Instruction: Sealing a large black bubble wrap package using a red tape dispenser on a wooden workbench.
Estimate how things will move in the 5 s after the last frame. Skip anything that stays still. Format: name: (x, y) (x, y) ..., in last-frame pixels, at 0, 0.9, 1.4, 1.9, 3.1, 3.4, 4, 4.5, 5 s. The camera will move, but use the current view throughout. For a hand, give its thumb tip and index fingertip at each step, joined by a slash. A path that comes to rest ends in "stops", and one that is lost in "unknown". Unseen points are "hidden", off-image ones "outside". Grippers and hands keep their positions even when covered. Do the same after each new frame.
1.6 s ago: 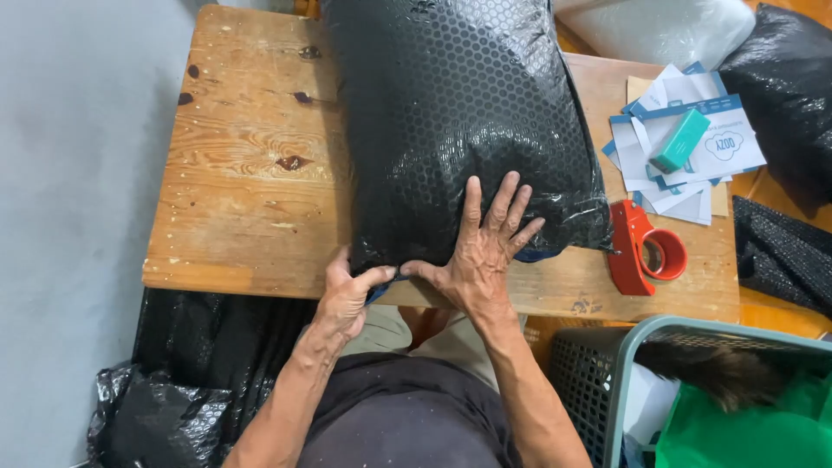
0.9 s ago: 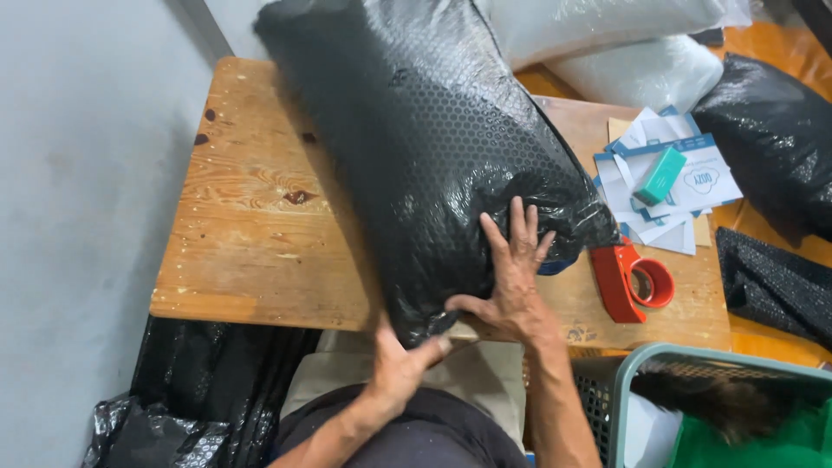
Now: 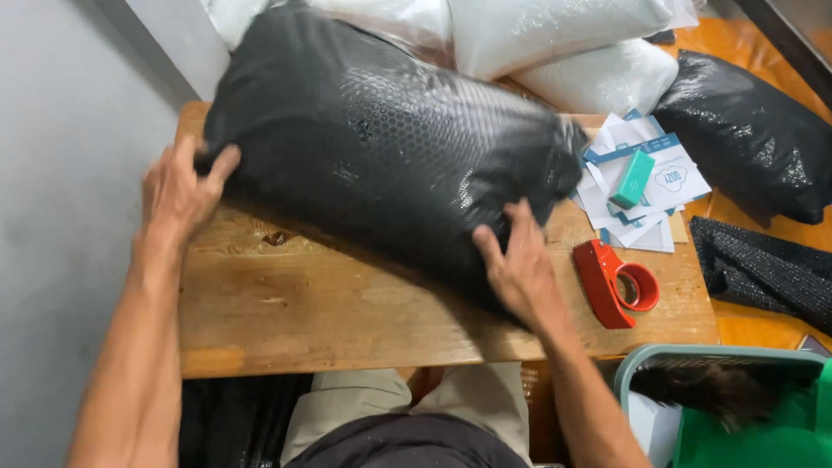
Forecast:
large black bubble wrap package: (390, 149) (391, 154) (388, 146) (396, 153) (414, 184) stops
red tape dispenser: (614, 283) (614, 283) (614, 283) (614, 283) (611, 274) (600, 312) (482, 420) (450, 432) (451, 436)
left hand: (235, 150)/(209, 152) (400, 358)/(359, 263) (357, 248)/(323, 200) (365, 242)/(332, 184) (403, 294)/(378, 240) (476, 374)/(470, 326) (441, 366)/(472, 380) (426, 369)/(435, 374) (367, 341)/(373, 340)
right hand: (481, 231)/(515, 202) (381, 209)/(394, 153) (341, 239)/(359, 182) (428, 218)/(479, 156) (585, 273)/(628, 270) (602, 316)/(603, 319) (493, 431)/(488, 423) (460, 436)/(464, 448) outside/(478, 461)

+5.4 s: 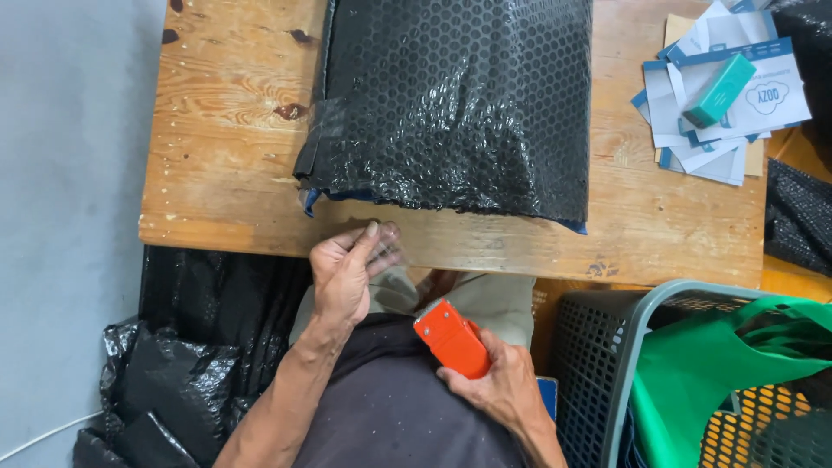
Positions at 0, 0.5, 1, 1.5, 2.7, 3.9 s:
red tape dispenser: (452, 339) (456, 341) (455, 346) (454, 331) (614, 280) (660, 220)
strip of clear tape: (398, 270) (390, 260) (393, 266) (409, 284) hidden (473, 258)
left hand: (378, 227)/(386, 229) (364, 221)/(367, 218) (357, 218)/(365, 223) (386, 249)/(398, 238) (578, 460)/(616, 458) (380, 230)/(463, 218)
right hand: (445, 374)/(464, 327) (447, 378)/(465, 346) (449, 381)/(463, 335) (439, 360)/(468, 351) (588, 276)/(598, 291) (473, 284)/(498, 273)

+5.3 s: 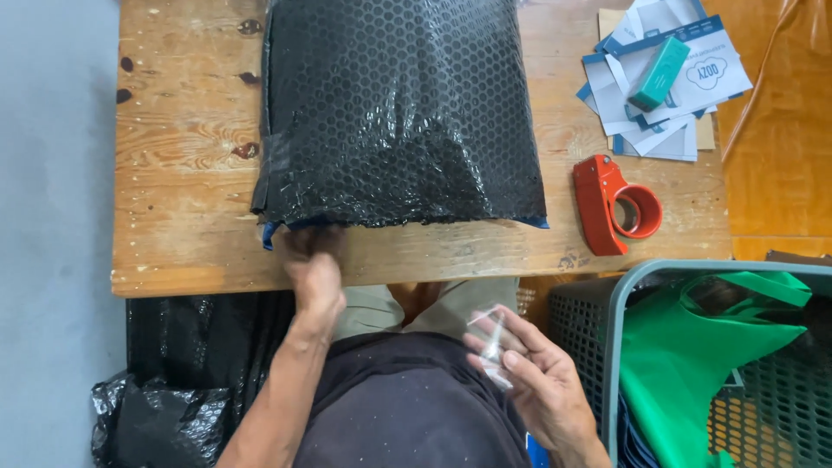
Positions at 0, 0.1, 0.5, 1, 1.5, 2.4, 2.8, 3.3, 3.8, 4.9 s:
large black bubble wrap package: (394, 68) (394, 68) (394, 68) (406, 53) (415, 40) (421, 38) (414, 51) (416, 55) (408, 54) (396, 70)
strip of clear tape: (491, 346) (480, 329) (444, 304) (441, 264) (438, 226) (445, 231) (433, 253) (438, 260) (449, 259) (432, 269)
left hand: (335, 231)/(322, 229) (334, 238)/(329, 239) (397, 238)/(382, 229) (397, 168)/(384, 174) (411, 156)/(401, 166) (414, 157)/(413, 156) (405, 171)/(409, 162) (431, 220)/(411, 225) (447, 201)/(461, 187) (431, 211)/(425, 214)
right hand: (505, 358)/(496, 311) (500, 353)/(494, 302) (459, 323)/(462, 268) (447, 290)/(454, 240) (442, 257)/(449, 206) (448, 246)/(455, 204) (454, 258)/(467, 241) (453, 271)/(451, 259) (452, 270)/(451, 260) (433, 281)/(448, 251)

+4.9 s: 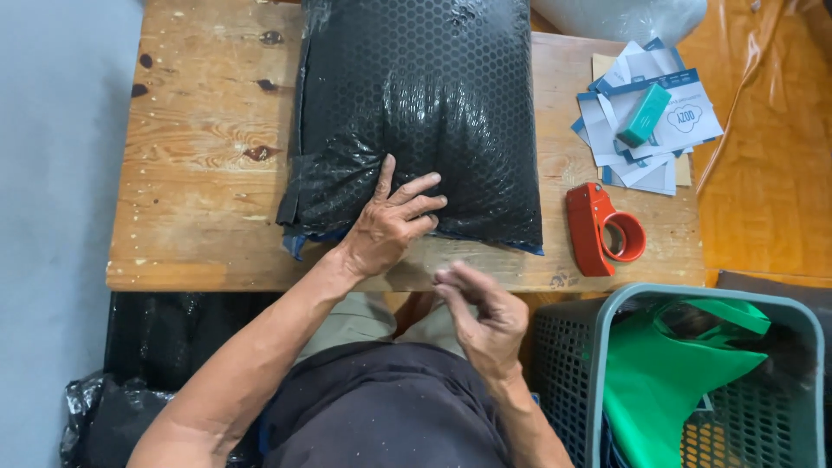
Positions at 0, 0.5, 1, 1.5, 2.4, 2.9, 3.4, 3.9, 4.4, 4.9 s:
large black bubble wrap package: (416, 88) (418, 93) (416, 100) (417, 102) (409, 78) (401, 72) (412, 69) (419, 69) stops
strip of clear tape: (439, 276) (448, 263) (426, 260) (428, 266) (418, 240) (413, 220) (426, 205) (445, 216) stops
left hand: (438, 222)/(432, 224) (437, 221)/(432, 224) (437, 218)/(432, 224) (436, 220)/(432, 224) (418, 230)/(421, 229) (424, 232)/(414, 227) (416, 217)/(427, 204) (420, 209)/(432, 173) (411, 214)/(432, 177) (403, 219)/(421, 181)
right hand: (439, 287)/(456, 259) (463, 254)/(458, 246) (440, 280)/(448, 264) (432, 298)/(428, 274) (439, 248)/(439, 238) (438, 201)/(443, 201) (443, 175)/(488, 161) (448, 171)/(497, 140) (422, 227)/(482, 148) (418, 199)/(478, 146)

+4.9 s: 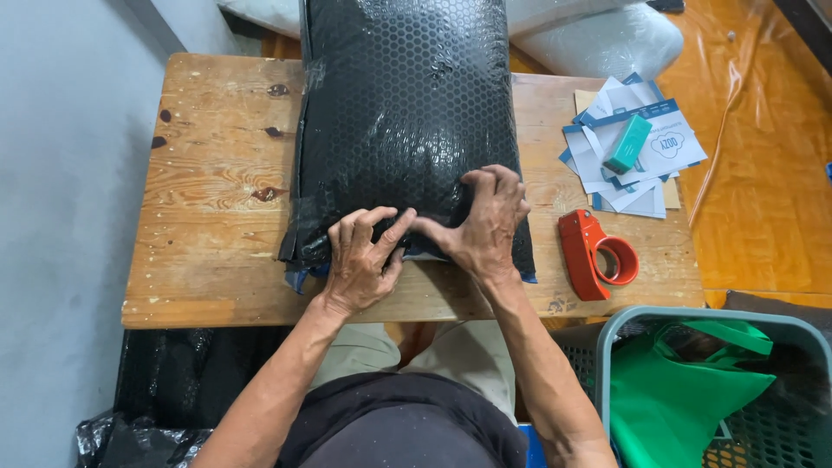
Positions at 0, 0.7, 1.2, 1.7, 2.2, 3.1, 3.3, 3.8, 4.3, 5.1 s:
large black bubble wrap package: (407, 114) (407, 115) (408, 113) (406, 109) (406, 106) (407, 123) (409, 126) (408, 142) stops
red tape dispenser: (594, 255) (594, 255) (594, 255) (594, 255) (594, 255) (594, 255) (595, 246) (549, 366) (475, 376) (459, 389)
left hand: (398, 251)/(413, 215) (414, 249)/(412, 212) (411, 249)/(412, 217) (413, 243)/(405, 240) (398, 211)/(419, 207) (392, 238)/(402, 229) (403, 254)/(418, 253) (453, 294)/(504, 309) (461, 315)/(463, 336) (403, 284)/(420, 290)
right hand: (411, 231)/(464, 181) (443, 214)/(463, 182) (436, 261)/(471, 178) (428, 241)/(474, 166) (418, 245)/(460, 180) (503, 247)/(550, 213) (566, 258)/(602, 255) (554, 380)/(549, 367) (478, 390)/(473, 379) (440, 422)/(467, 416)

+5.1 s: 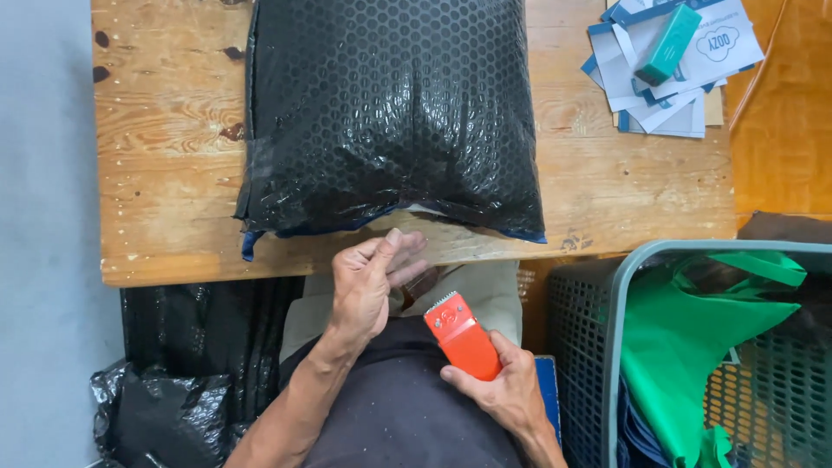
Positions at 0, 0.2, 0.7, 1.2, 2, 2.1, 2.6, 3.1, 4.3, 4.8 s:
large black bubble wrap package: (390, 68) (390, 68) (390, 68) (390, 68) (390, 68) (390, 68) (390, 68) (390, 68) (406, 47) (389, 48)
red tape dispenser: (463, 338) (460, 338) (463, 329) (504, 327) (613, 175) stops
strip of clear tape: (416, 266) (417, 269) (449, 278) (499, 301) (466, 244) (475, 260) (498, 294) (510, 334) (529, 268) (541, 276)
left hand: (396, 234)/(416, 239) (399, 238)/(418, 241) (452, 295)/(465, 282) (523, 361)/(535, 354) (398, 227)/(480, 235) (393, 220)/(476, 232) (447, 239)/(507, 274) (517, 310)/(473, 306) (550, 195)/(560, 191) (535, 225)/(509, 200)
right hand: (444, 371)/(472, 363) (441, 370)/(469, 365) (446, 357)/(462, 353) (489, 349)/(498, 348) (571, 200)/(620, 184) (556, 225)/(618, 192) (514, 342)/(512, 330) (526, 348)/(521, 355) (542, 280)/(544, 252) (555, 294)/(556, 267)

